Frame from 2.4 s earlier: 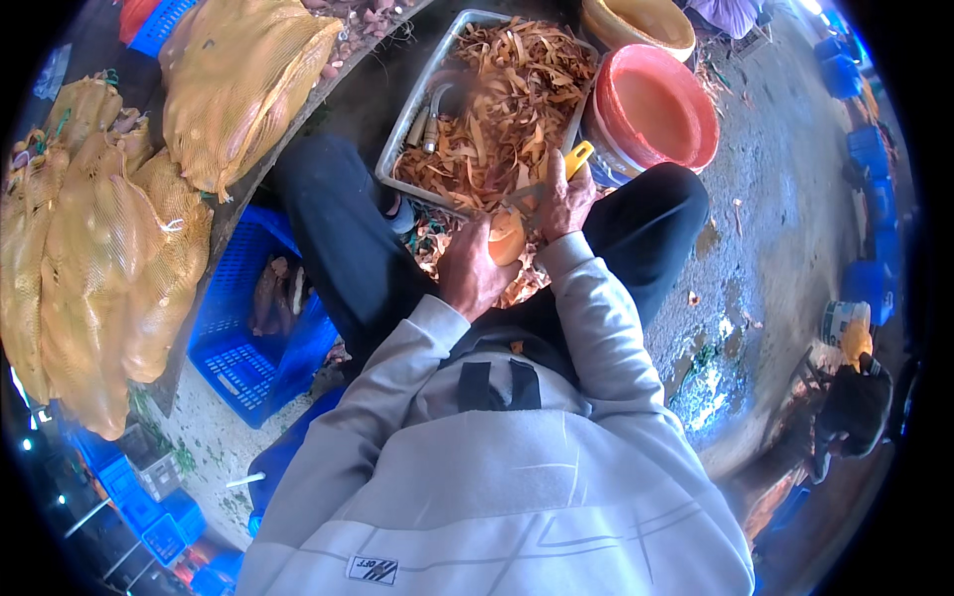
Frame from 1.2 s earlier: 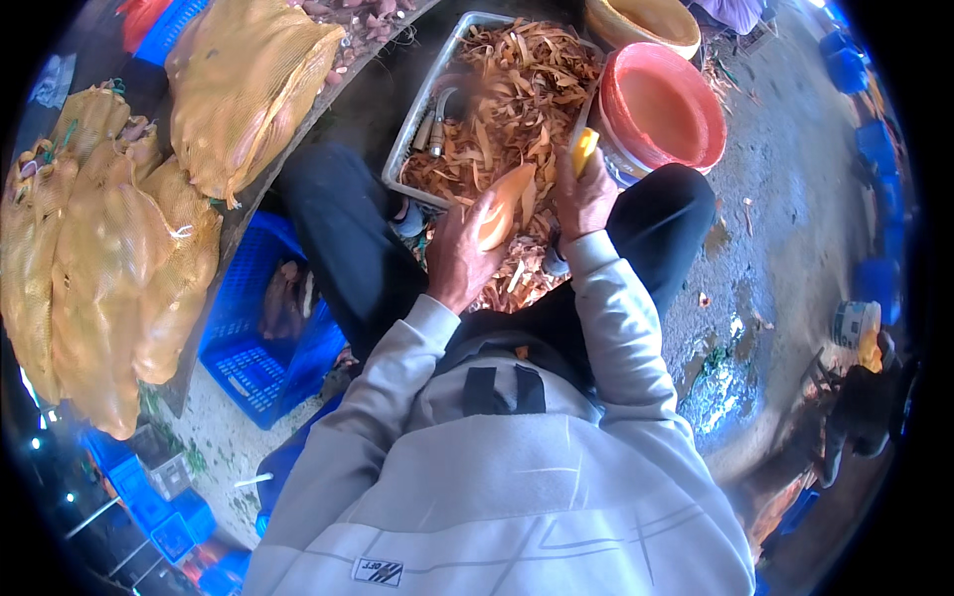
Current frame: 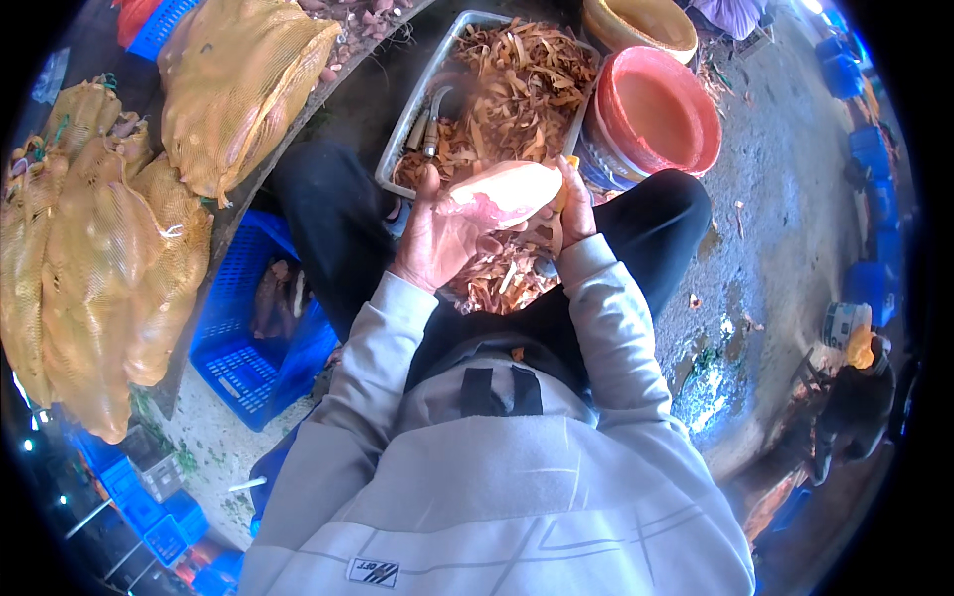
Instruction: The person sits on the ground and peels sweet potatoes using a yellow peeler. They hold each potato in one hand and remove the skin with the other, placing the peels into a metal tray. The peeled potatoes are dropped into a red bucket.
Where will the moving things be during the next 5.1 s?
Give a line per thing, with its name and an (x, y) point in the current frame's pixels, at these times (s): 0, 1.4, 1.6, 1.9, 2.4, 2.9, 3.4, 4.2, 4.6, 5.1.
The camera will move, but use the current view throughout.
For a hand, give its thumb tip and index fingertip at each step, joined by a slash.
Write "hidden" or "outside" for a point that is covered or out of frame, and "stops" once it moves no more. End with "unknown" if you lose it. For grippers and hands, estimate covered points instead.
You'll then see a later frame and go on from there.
yellow-handled peeler: (565, 179) (537, 184) (535, 173) (563, 137) (538, 156) (524, 181) (526, 184) (545, 161) (563, 149) (563, 149)
peeled orange sweet potato: (504, 195) (492, 246) (494, 249) (503, 252) (484, 243) (486, 248) (493, 253) (498, 249) (501, 239) (508, 256)
left hand: (424, 167)/(507, 171) (510, 248)/(516, 217) (510, 249)/(517, 219) (505, 280)/(510, 230) (474, 241)/(493, 232) (493, 260)/(499, 230) (513, 266)/(509, 224) (518, 273)/(503, 213) (522, 271)/(506, 218) (522, 280)/(510, 223)
right hand: (563, 159)/(537, 172) (535, 146)/(536, 157) (528, 145)/(530, 152) (565, 113)/(568, 119) (529, 132)/(533, 141) (523, 146)/(523, 154) (514, 158)/(519, 163) (541, 136)/(545, 145) (560, 122)/(557, 130) (556, 123)/(557, 132)

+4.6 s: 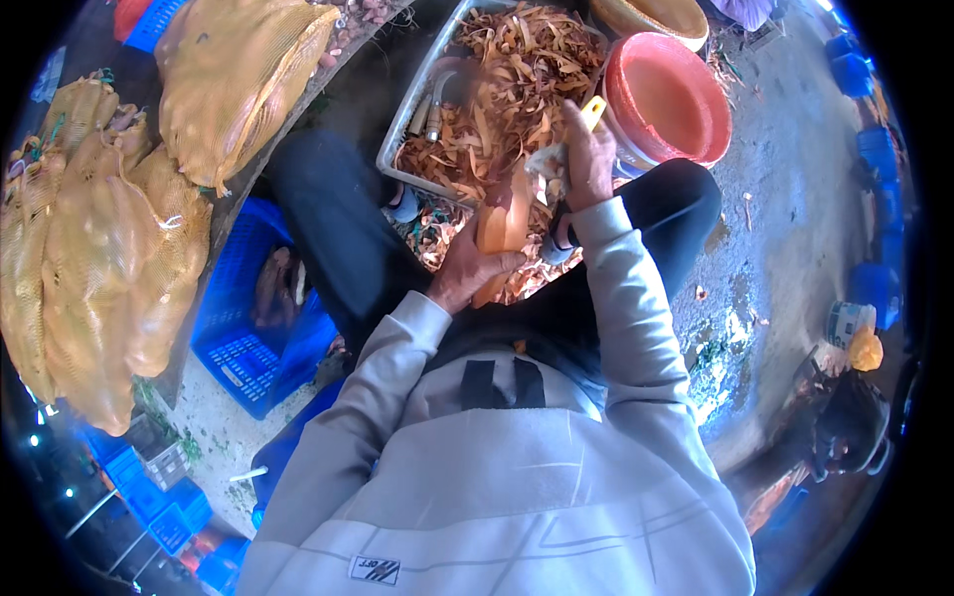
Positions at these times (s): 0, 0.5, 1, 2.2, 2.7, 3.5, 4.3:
yellow-handled peeler: (569, 136) (569, 136) (546, 146) (581, 132) (586, 133) (586, 134) (595, 142)
peeled orange sweet potato: (504, 228) (511, 245) (503, 227) (525, 241) (520, 238) (525, 253) (513, 237)
left hand: (525, 262)/(510, 206) (525, 270)/(513, 211) (521, 263)/(506, 217) (528, 283)/(514, 224) (532, 276)/(518, 219) (528, 281)/(513, 226) (503, 265)/(499, 216)
right hand: (566, 108)/(563, 116) (562, 109)/(563, 119) (542, 122)/(540, 131) (583, 103)/(583, 111) (585, 106)/(587, 115) (579, 109)/(583, 120) (588, 109)/(590, 119)

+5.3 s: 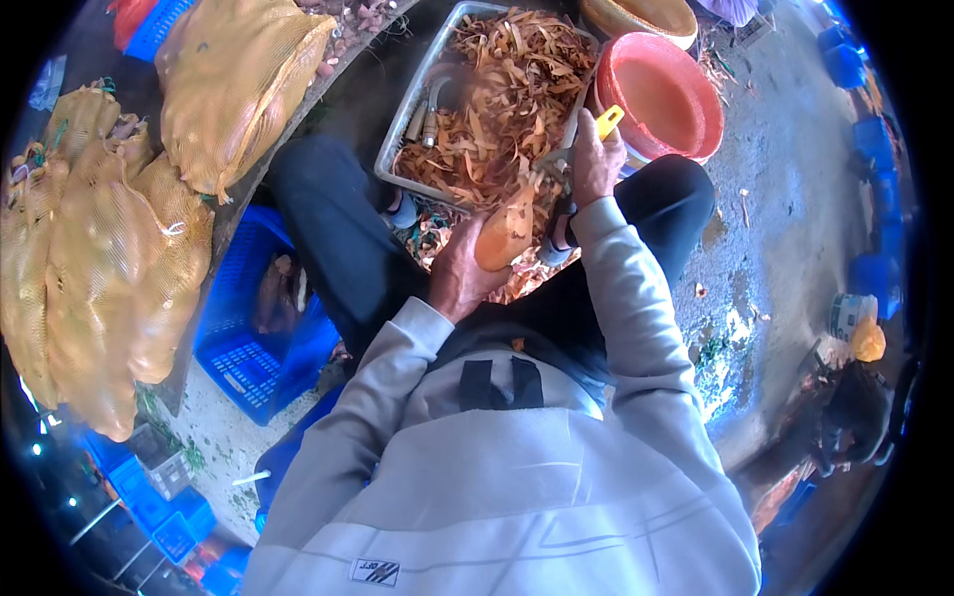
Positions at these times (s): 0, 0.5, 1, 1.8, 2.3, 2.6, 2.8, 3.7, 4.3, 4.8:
yellow-handled peeler: (584, 143) (560, 151) (540, 170) (582, 155) (597, 144) (586, 162) (583, 158) (556, 152) (556, 176) (567, 185)
peeled orange sweet potato: (507, 231) (509, 222) (506, 229) (503, 231) (507, 228) (480, 228) (478, 221) (497, 238) (472, 225) (462, 226)
left hand: (511, 263)/(490, 212) (517, 260)/(491, 209) (518, 264)/(494, 219) (519, 270)/(499, 228) (501, 258)/(487, 211) (488, 236)/(487, 204) (467, 226)/(496, 207) (511, 249)/(504, 208) (449, 200)/(476, 192) (436, 201)/(460, 191)
right hand: (579, 112)/(581, 123) (554, 122)/(552, 131) (532, 139)/(534, 150) (583, 122)/(581, 134) (589, 115)/(590, 115) (585, 128)/(579, 140) (587, 123)/(579, 133) (557, 115)/(549, 125) (564, 141)/(552, 152) (568, 155)/(562, 163)

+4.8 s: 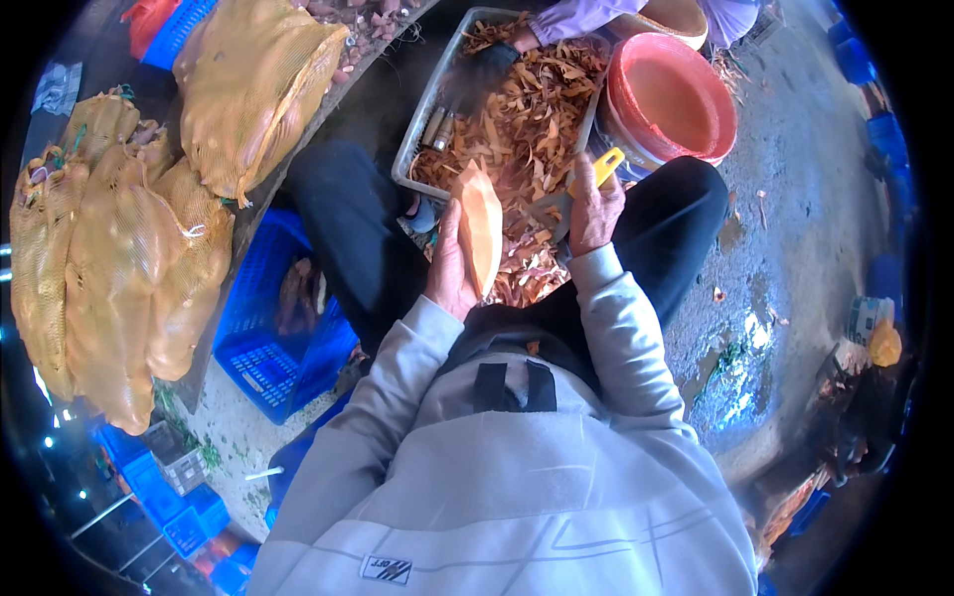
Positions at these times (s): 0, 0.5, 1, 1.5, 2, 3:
yellow-handled peeler: (581, 188) (536, 172) (532, 188) (536, 193) (542, 204) (521, 198)
peeled orange sweet potato: (479, 229) (462, 223) (450, 190) (458, 175) (462, 146) (596, 112)
left hand: (452, 205)/(476, 195) (452, 209)/(463, 196) (446, 161)/(449, 167) (469, 166)/(457, 160) (465, 124)/(464, 126) (619, 104)/(611, 102)
right hand: (580, 157)/(575, 165) (527, 174)/(533, 156) (550, 172)/(543, 175) (556, 180)/(545, 188) (564, 190)/(555, 198) (524, 188)/(518, 190)

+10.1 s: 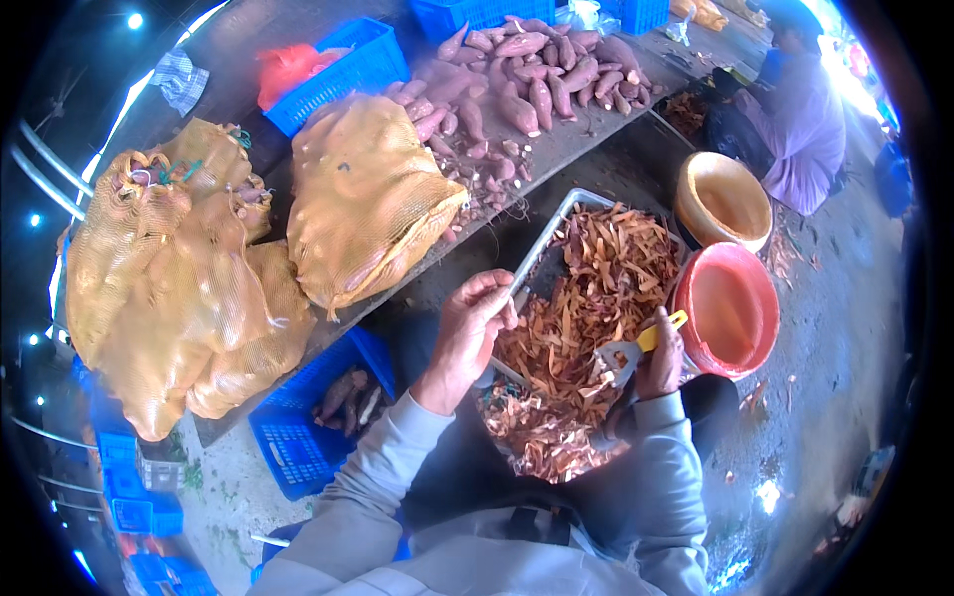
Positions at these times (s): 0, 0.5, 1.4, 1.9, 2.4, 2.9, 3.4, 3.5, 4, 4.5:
yellow-handled peeler: (641, 343) (639, 317) (657, 288) (657, 299) (659, 329) (626, 381) (618, 379) (620, 376) (623, 367) (598, 369)
unpeeled purple sweet potato: (471, 119) (471, 119) (464, 122) (494, 107) (583, 322) (569, 381) (573, 390) (569, 385) (553, 389) (561, 378)
left hand: (505, 290)/(510, 279) (501, 181)/(495, 177) (479, 139)/(464, 150) (485, 126)/(491, 130) (560, 347)/(570, 349) (556, 400)/(566, 399) (567, 417)/(575, 408) (569, 420)/(576, 403) (557, 392)/(565, 386) (556, 394)/(555, 400)
right hand: (658, 318)/(650, 320) (658, 288)/(645, 307) (655, 298)/(663, 266) (678, 280)/(668, 291) (663, 323)/(671, 303) (635, 355)/(623, 355) (642, 354)/(625, 354) (650, 356)/(632, 357) (635, 363)/(635, 364) (593, 374)/(596, 375)

